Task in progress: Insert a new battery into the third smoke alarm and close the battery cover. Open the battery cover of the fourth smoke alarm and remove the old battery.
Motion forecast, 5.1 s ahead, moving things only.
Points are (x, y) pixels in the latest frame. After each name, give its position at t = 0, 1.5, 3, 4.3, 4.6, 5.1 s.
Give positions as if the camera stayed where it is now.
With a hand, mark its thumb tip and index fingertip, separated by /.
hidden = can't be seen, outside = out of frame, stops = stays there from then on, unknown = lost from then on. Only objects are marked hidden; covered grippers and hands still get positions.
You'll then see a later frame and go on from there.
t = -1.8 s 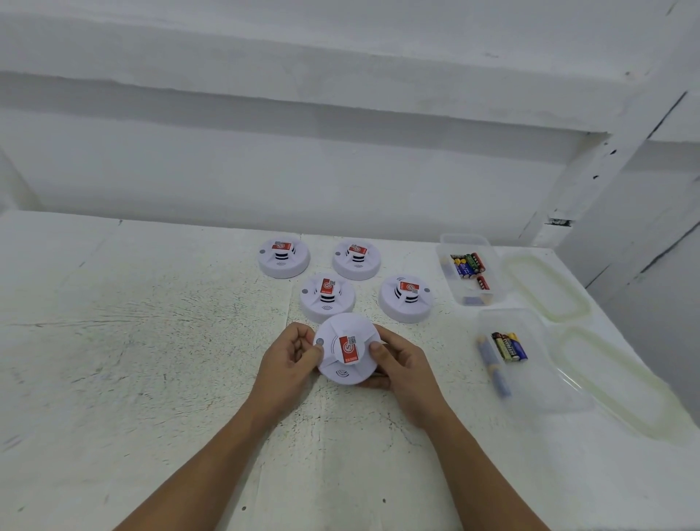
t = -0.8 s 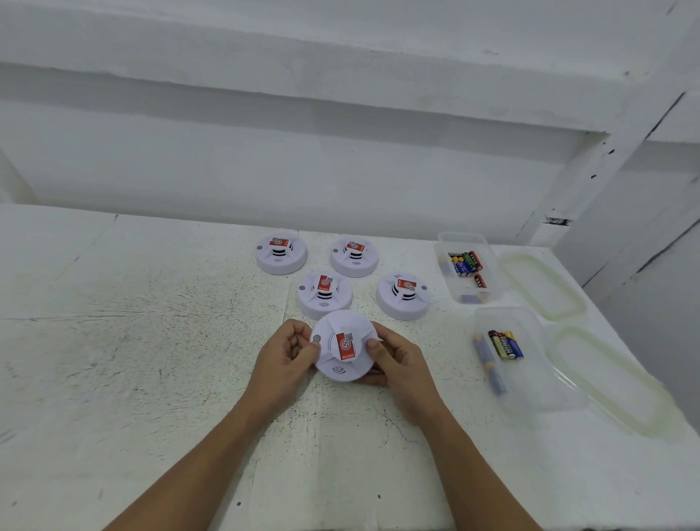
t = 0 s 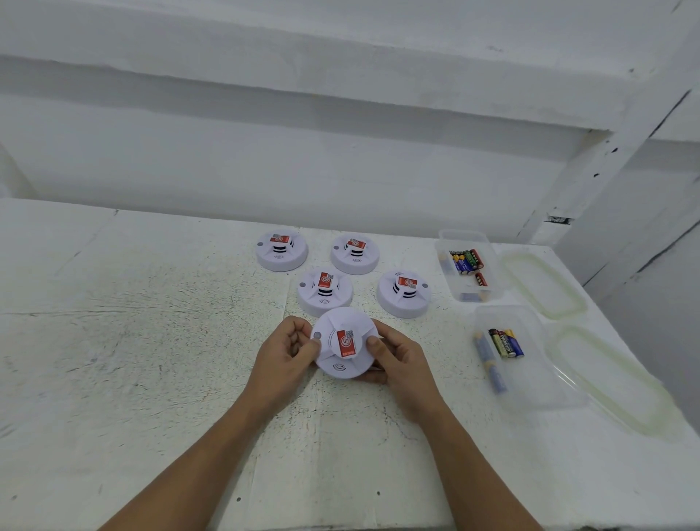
white round smoke alarm: (345, 343) (345, 342) (224, 290) stops
white round smoke alarm: (281, 249) (281, 249) (281, 249) (275, 246) (276, 234) (314, 276)
left hand: (318, 340)/(316, 340) (318, 338)/(316, 339) (196, 273)/(201, 265) (252, 244)/(252, 246) (252, 221)/(253, 223) (288, 271)/(286, 258)
right hand: (368, 336)/(359, 318) (369, 336)/(358, 319) (235, 290)/(244, 287) (282, 246)/(277, 247) (279, 219)/(281, 226) (332, 252)/(344, 265)

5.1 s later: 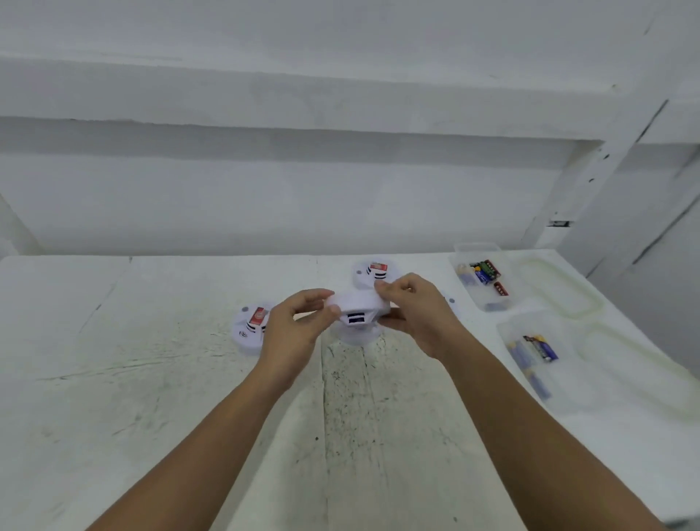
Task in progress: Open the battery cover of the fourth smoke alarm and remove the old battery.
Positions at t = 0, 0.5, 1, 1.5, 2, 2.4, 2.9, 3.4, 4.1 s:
white round smoke alarm: (358, 308) (412, 390) (416, 399) stops
white plastic battery cover plate: hidden (416, 382) (424, 395) (423, 395) (422, 396) (423, 396) (431, 402) (468, 370) hidden
left hand: (337, 307)/(334, 294) (393, 419)/(383, 396) (437, 456)/(404, 363) (452, 445)/(415, 363) (448, 448)/(413, 364) (446, 452)/(409, 364) (441, 452)/(410, 368) (443, 451)/(411, 367) (451, 455)/(412, 366)
right hand: (376, 283)/(390, 295) (427, 397)/(422, 380) (425, 415)/(424, 396) (426, 411)/(421, 395) (431, 409)/(421, 395) (429, 413)/(422, 398) (429, 416)/(428, 398) (469, 363)/(460, 342) (428, 369)/(424, 370)

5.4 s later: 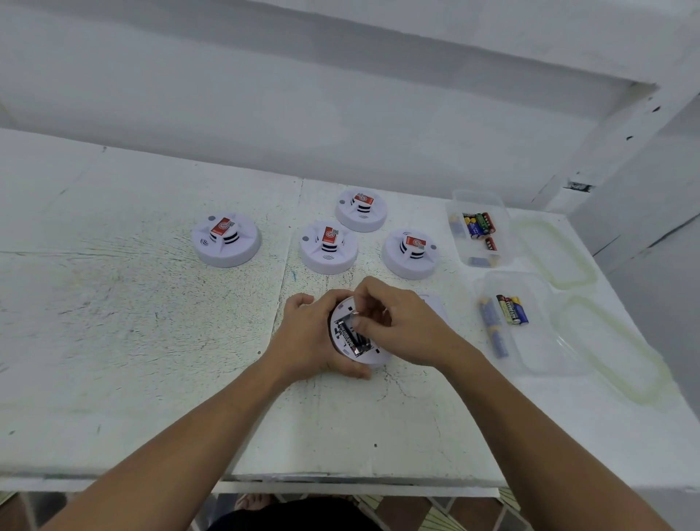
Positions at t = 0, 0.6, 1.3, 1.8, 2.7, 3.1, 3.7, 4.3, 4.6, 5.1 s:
black AA battery: (357, 332) (471, 271) (515, 328) (504, 309) stops
black AA battery: (349, 337) (352, 340) (353, 341) (352, 340) (351, 341) (350, 339) (356, 341) (381, 343) (400, 328) (538, 289)
right hand: (354, 318)/(362, 314) (473, 270)/(481, 259) (517, 338)/(516, 333) (530, 312)/(529, 313) (361, 336)/(358, 338) (361, 340)/(369, 342) (376, 353)/(361, 350) (387, 342)/(370, 340) (399, 318)/(394, 322) (522, 295)/(535, 280)

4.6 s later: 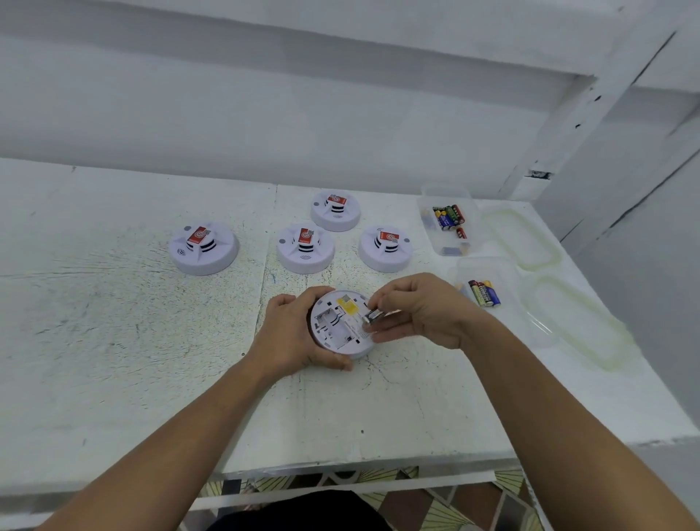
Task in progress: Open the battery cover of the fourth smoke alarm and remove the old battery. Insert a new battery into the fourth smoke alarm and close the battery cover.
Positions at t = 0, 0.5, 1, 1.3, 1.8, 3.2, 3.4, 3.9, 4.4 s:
white round smoke alarm: (342, 323) (344, 323) (346, 323) (346, 323) (347, 318) (342, 298) (342, 299) stops
black AA battery: (374, 314) (500, 268) (494, 320) stops
green AA battery: hidden hidden hidden hidden (453, 212) (451, 191) (452, 180) (360, 270) (336, 303)
left hand: (358, 370)/(341, 292) (357, 370)/(341, 292) (357, 369)/(340, 290) (358, 370)/(341, 290) (363, 361)/(340, 285) (368, 330)/(334, 271) (366, 331)/(333, 271) (364, 332)/(332, 273) (362, 334)/(337, 276)
right hand: (375, 306)/(370, 310) (489, 276)/(500, 261) (494, 321)/(497, 313) (492, 321)/(492, 315) (505, 275)/(503, 278) (449, 206)/(446, 190) (450, 186)/(452, 173) (370, 280)/(359, 263) (347, 310)/(335, 299)

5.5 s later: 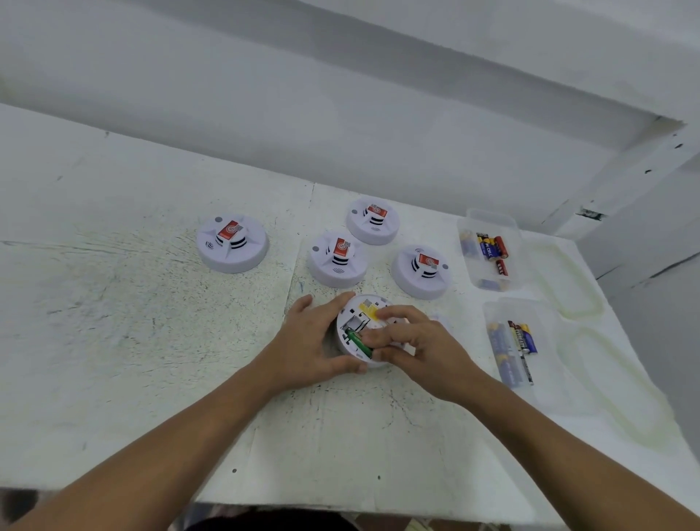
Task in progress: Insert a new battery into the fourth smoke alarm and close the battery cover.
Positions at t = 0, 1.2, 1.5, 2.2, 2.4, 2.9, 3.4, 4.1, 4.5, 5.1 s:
white round smoke alarm: (367, 328) (370, 316) (365, 313) (374, 326) (374, 330) stops
green AA battery: (360, 343) (356, 331) (351, 326) (359, 336) (358, 338) (364, 343) stops
red AA battery: (501, 246) (501, 246) (501, 246) (501, 246) (501, 246) (501, 246) hidden hidden (511, 213) (436, 268)
left hand: (375, 362)/(365, 293) (375, 343)/(359, 273) (368, 342)/(350, 270) (374, 352)/(366, 289) (377, 357)/(365, 293) (380, 366)/(367, 288) (382, 366)/(374, 291) (380, 361)/(372, 287) (378, 362)/(370, 288) (389, 375)/(372, 286)
right hand: (373, 349)/(359, 340) (364, 335)/(373, 299) (358, 331)/(365, 293) (365, 339)/(380, 313) (361, 341)/(379, 314) (402, 308)/(406, 291) (512, 246)/(510, 245) (497, 245)/(496, 243) (511, 210)/(508, 193) (439, 262)/(433, 259)

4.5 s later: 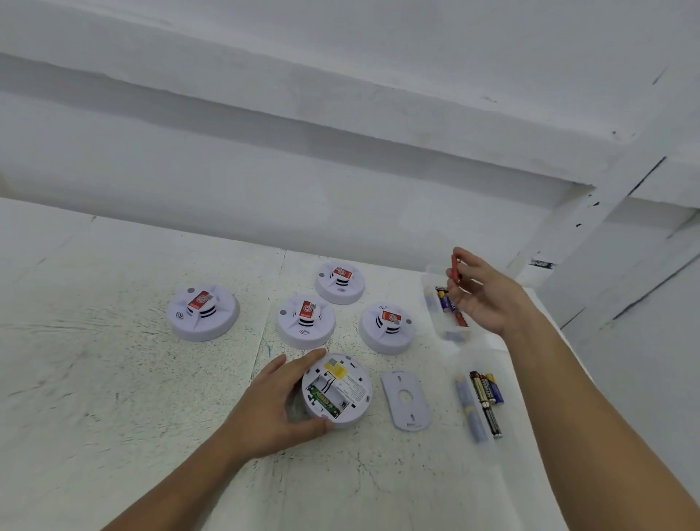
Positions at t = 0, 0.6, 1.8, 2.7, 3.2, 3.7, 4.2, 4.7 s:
white plastic battery cover plate: (406, 400) (406, 400) (406, 400) (406, 400) (394, 398) (403, 396) (370, 361) (337, 388)
red AA battery: (455, 269) (387, 325) (325, 395) (328, 394) (326, 394) (327, 396) (327, 399) hidden
left hand: (337, 422)/(330, 348) (344, 435)/(332, 345) (348, 428)/(328, 357) (348, 427)/(328, 360) (350, 430)/(328, 356) (351, 439)/(328, 349) (335, 433)/(327, 361) (330, 432)/(324, 358)
right hand: (454, 267)/(450, 252) (390, 319)/(384, 316) (315, 383)/(320, 380) (316, 376)/(323, 352) (393, 365)/(394, 367) (398, 405)/(408, 405) (377, 382)/(379, 371) (368, 385)/(347, 384)

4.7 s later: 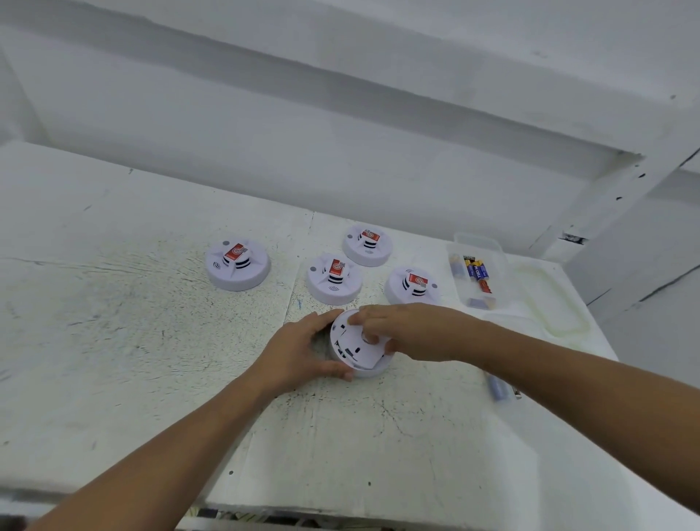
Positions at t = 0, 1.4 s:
right hand: (394, 340)/(374, 337) (369, 355)/(345, 312)

